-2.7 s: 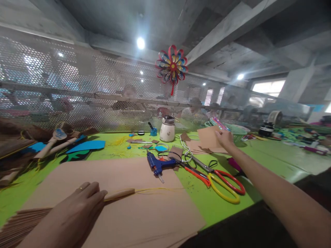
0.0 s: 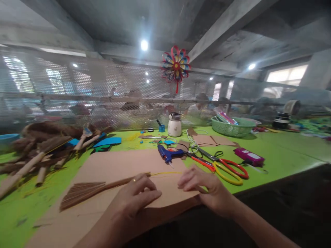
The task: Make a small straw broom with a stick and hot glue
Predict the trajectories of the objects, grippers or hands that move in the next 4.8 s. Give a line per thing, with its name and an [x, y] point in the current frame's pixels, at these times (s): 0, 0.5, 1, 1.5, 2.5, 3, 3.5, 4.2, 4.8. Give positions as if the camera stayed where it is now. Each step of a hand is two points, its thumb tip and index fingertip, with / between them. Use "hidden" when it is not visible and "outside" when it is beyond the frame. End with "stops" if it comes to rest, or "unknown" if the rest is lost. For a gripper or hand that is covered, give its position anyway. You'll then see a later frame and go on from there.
brown paper sheet: [170, 192] [172, 209] [171, 194] [173, 193] [167, 194] [164, 195] [163, 206] [164, 212] [162, 215]
left hand: [153, 200]/[163, 198] [157, 227]/[160, 225] [157, 198]/[151, 209] [170, 205]/[162, 185] [166, 213]/[169, 187] [156, 207]/[156, 198] [148, 199]/[143, 208] [148, 201]/[142, 185] [149, 202]/[150, 205]
right hand: [190, 190]/[185, 194] [199, 205]/[191, 205] [186, 186]/[192, 195] [191, 200]/[190, 207] [178, 210]/[172, 217] [179, 201]/[183, 201] [174, 195]/[180, 196] [174, 199]/[169, 190] [171, 199]/[172, 208]

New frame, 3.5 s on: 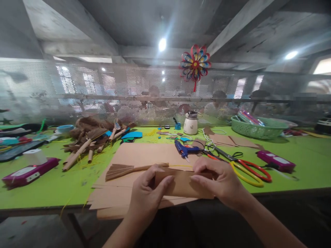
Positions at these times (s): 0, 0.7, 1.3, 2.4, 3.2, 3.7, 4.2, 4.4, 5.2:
brown paper sheet: [183, 184] [184, 190] [181, 192] [188, 186] [191, 187] [192, 192] [189, 193] [187, 193] [190, 191]
left hand: [171, 178]/[166, 184] [171, 179]/[165, 168] [171, 181]/[171, 184] [184, 175]/[183, 178] [189, 202]/[190, 195] [192, 211]/[191, 198] [189, 207]/[191, 198] [190, 211]/[189, 194] [183, 216]/[182, 198]
right hand: [193, 177]/[197, 179] [192, 181]/[187, 174] [189, 182]/[190, 189] [186, 175]/[186, 179] [188, 176]/[189, 177] [190, 176]/[189, 178] [196, 204]/[185, 194] [196, 205]/[185, 194] [211, 204]/[200, 192]

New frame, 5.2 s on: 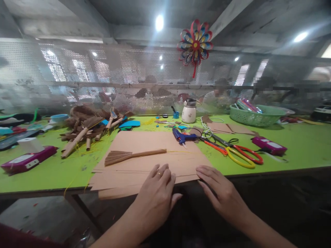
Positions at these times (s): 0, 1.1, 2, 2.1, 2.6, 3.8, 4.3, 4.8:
red and black utility knife: [214, 145] [214, 145] [214, 145] [214, 145] [214, 145] [224, 167] [223, 169] [228, 174]
left hand: [178, 194]/[177, 179] [170, 192]/[170, 178] [167, 187]/[167, 179] [167, 188]/[167, 179] [181, 175]/[179, 179] [175, 172]/[173, 179] [175, 172]/[174, 179] [178, 168]/[176, 175]
right hand: [204, 184]/[194, 174] [203, 186]/[196, 173] [207, 187]/[195, 171] [207, 187]/[195, 171] [210, 158]/[205, 156] [238, 173]/[228, 165] [238, 176]/[227, 167] [238, 178]/[225, 173]

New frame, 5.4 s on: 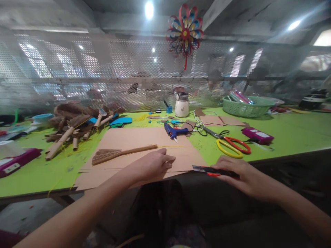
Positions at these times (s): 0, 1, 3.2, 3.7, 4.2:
red and black utility knife: [214, 172] [215, 182] [213, 179] [217, 188] [208, 188]
left hand: [172, 164]/[172, 168] [173, 163]/[173, 166] [175, 171]/[174, 179] [176, 172]/[175, 178] [174, 172]/[176, 176]
right hand: [221, 178]/[211, 172] [225, 189]/[215, 180] [219, 185]/[208, 177] [226, 195]/[214, 186] [217, 194]/[206, 187]

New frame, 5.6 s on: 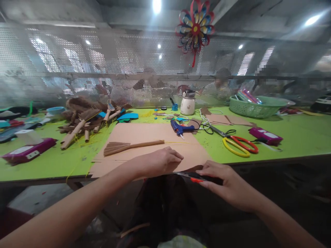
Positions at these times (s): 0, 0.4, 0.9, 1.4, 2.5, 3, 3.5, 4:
brown paper sheet: [186, 165] [186, 165] [187, 165] hidden [190, 153] [210, 109] [230, 115] [166, 154]
red and black utility knife: [198, 178] [200, 180] [197, 181] [236, 179] [217, 121] stops
right hand: [201, 182]/[194, 177] [205, 186]/[197, 179] [203, 188]/[195, 181] [243, 183]/[231, 173] [197, 151]/[200, 157] [214, 111]/[219, 118] [237, 111]/[235, 112] [171, 153]/[166, 149]

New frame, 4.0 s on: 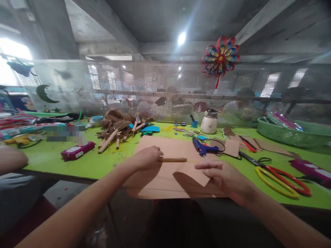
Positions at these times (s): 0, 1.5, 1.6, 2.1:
brown paper sheet: [195, 173] [183, 178] stops
small brown broom with yellow string: [158, 159] [162, 168] [162, 169] [168, 167]
left hand: [160, 162]/[159, 163] [167, 168]/[166, 170] [167, 168]/[167, 170] [172, 167]/[176, 168]
right hand: [203, 173]/[196, 167] [200, 160]/[188, 148] [201, 164]/[186, 151] [205, 168]/[195, 156]

